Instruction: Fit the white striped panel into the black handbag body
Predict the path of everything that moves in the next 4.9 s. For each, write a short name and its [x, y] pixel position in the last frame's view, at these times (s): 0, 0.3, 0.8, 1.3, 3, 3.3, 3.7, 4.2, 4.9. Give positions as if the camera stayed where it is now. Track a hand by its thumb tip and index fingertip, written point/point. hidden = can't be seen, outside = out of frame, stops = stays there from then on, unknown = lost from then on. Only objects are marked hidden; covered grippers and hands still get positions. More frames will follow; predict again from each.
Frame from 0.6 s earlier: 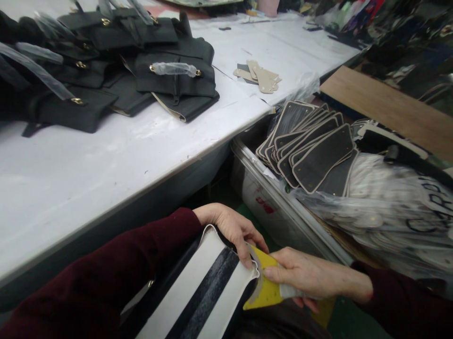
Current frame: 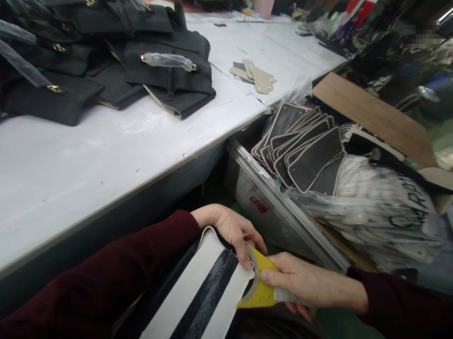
yellow scraper tool: [263, 285] [254, 290] [243, 290] [298, 267] hidden [214, 210] [233, 217] [217, 215] [221, 217]
white striped panel: [201, 297] [204, 297] [199, 309] outside [197, 334] [196, 327] [200, 316] [199, 321] [199, 324]
black handbag body: [161, 292] [168, 286] [161, 290] outside [134, 314] [133, 309] [139, 294] [127, 308] [122, 317]
left hand: [251, 273]/[268, 258] [251, 277]/[269, 259] [266, 248]/[270, 251] [218, 224]/[222, 218] [208, 242]/[214, 248] [208, 242]/[213, 250] [211, 244]/[194, 213] [207, 246]/[204, 243] [205, 245]/[203, 251]
right hand: [258, 274]/[261, 289] [252, 274]/[254, 291] [243, 276]/[240, 318] [287, 266]/[276, 287] unknown

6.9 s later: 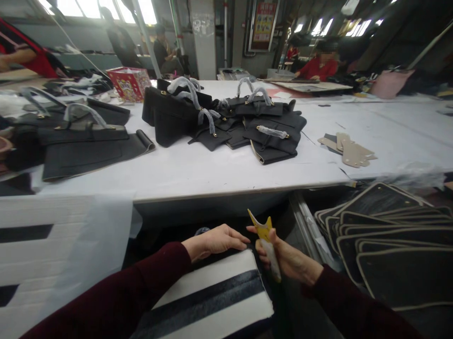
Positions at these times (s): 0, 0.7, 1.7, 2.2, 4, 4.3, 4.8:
yellow scraper tool: [264, 235] [262, 234] [214, 267] [185, 270] [111, 283] [108, 282] [116, 282]
white striped panel: [209, 301] [208, 296] [199, 305] [195, 300] [165, 311] [119, 331] [135, 324]
black handbag body: [205, 262] [202, 244] [191, 265] [173, 270] [167, 271] [128, 286] [142, 281]
left hand: [247, 250]/[252, 242] [244, 251]/[253, 254] [136, 270]/[146, 287] [150, 276]/[146, 293] [116, 292]/[129, 289] [69, 327]/[90, 295] [103, 316]/[103, 329]
right hand: [267, 229]/[252, 233] [250, 246]/[248, 243] [200, 249]/[217, 252] [170, 259]/[187, 258] [68, 320]/[109, 286] [64, 314]/[106, 286] [72, 307]/[113, 284]

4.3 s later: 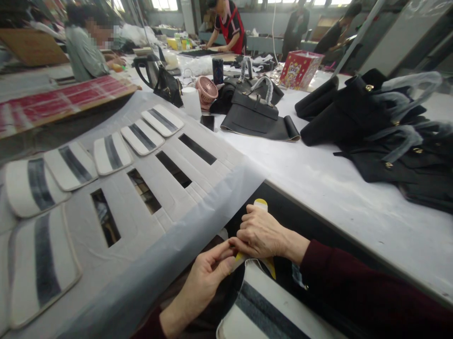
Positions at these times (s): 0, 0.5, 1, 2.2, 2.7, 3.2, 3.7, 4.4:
yellow scraper tool: [257, 247] [260, 251] [266, 263] [269, 244] [261, 243] [264, 252] [273, 262] [278, 259]
white striped panel: [280, 320] [281, 321] [285, 332] [291, 335] [289, 332] outside outside outside
black handbag body: [289, 281] [291, 283] [296, 293] [306, 294] [304, 295] [310, 306] [311, 311] [312, 306]
left hand: [241, 263]/[244, 244] [251, 275]/[245, 282] [249, 273]/[245, 280] [247, 259]/[255, 252] [249, 262]/[262, 264] [252, 261]/[264, 259] [256, 261]/[264, 256] [255, 262]/[263, 254]
right hand: [231, 243]/[249, 244] [233, 241]/[251, 246] [238, 244]/[255, 254] [264, 225]/[250, 231] [247, 259]/[244, 249] [255, 263]/[246, 250] [267, 275]/[256, 258] [269, 268]/[265, 267]

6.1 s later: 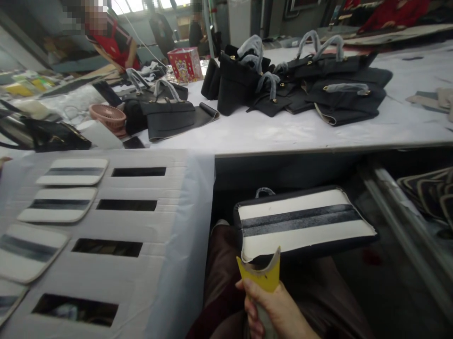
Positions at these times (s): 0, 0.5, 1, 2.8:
yellow scraper tool: [262, 279] [254, 272] [254, 269] [273, 254]
white striped panel: [301, 222] [301, 222] [300, 216] [323, 216]
black handbag body: [304, 250] [304, 250] [301, 244] [331, 244]
right hand: [245, 277]/[238, 288] [241, 263]/[230, 272] [244, 257]/[232, 269] [264, 265]/[262, 299]

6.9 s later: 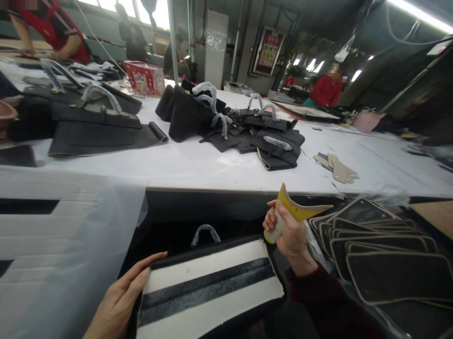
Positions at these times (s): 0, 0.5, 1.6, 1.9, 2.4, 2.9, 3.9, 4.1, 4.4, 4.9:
yellow scraper tool: [290, 211] [289, 220] [318, 231] [347, 241] [313, 253] [324, 268] [128, 241] [126, 247] [136, 235] [131, 275]
white striped panel: [210, 287] [209, 288] [209, 290] [210, 290] [209, 292] [212, 287] [199, 303] [192, 307] [191, 302] [199, 302]
black handbag body: [207, 250] [207, 252] [208, 251] [210, 249] [211, 249] [212, 250] outside outside outside outside
left hand: [151, 267]/[160, 257] [149, 269]/[157, 257] [152, 267]/[159, 259] [156, 265]/[161, 259] [155, 265]/[159, 259] [157, 266]/[161, 259] [113, 321]/[129, 286] [113, 319]/[126, 284] outside/[119, 304] outside/[122, 304]
right hand: [278, 202]/[273, 206] [277, 210]/[268, 215] [292, 223]/[281, 230] [310, 231]/[296, 238] [301, 241]/[289, 250] [305, 254]/[294, 260] [84, 248]/[96, 260] [89, 256]/[105, 265] [93, 248]/[107, 257] [102, 277]/[102, 298]

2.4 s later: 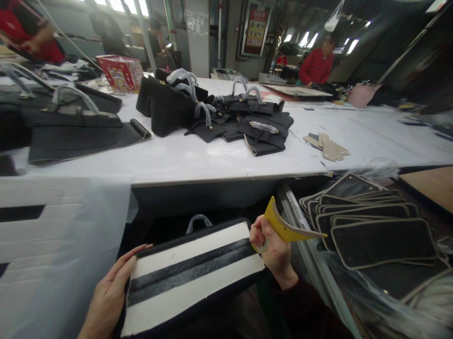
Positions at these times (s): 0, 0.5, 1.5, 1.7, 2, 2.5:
yellow scraper tool: [280, 227] [290, 239] [83, 232] [90, 240] [94, 226] [89, 263]
white striped panel: [193, 273] [194, 269] [173, 283] [166, 286] [165, 282] [172, 281]
black handbag body: [194, 235] [194, 236] [170, 318] [157, 327] [154, 336] [156, 335]
left hand: [134, 254]/[142, 249] [135, 255]/[143, 249] [93, 306]/[111, 275] [93, 304]/[107, 274] [76, 331]/[103, 292] [91, 327]/[105, 291]
right hand: [269, 217]/[260, 227] [273, 228]/[265, 236] [36, 242]/[57, 253] [51, 250]/[75, 258] [51, 242]/[72, 250] [60, 267]/[66, 286]

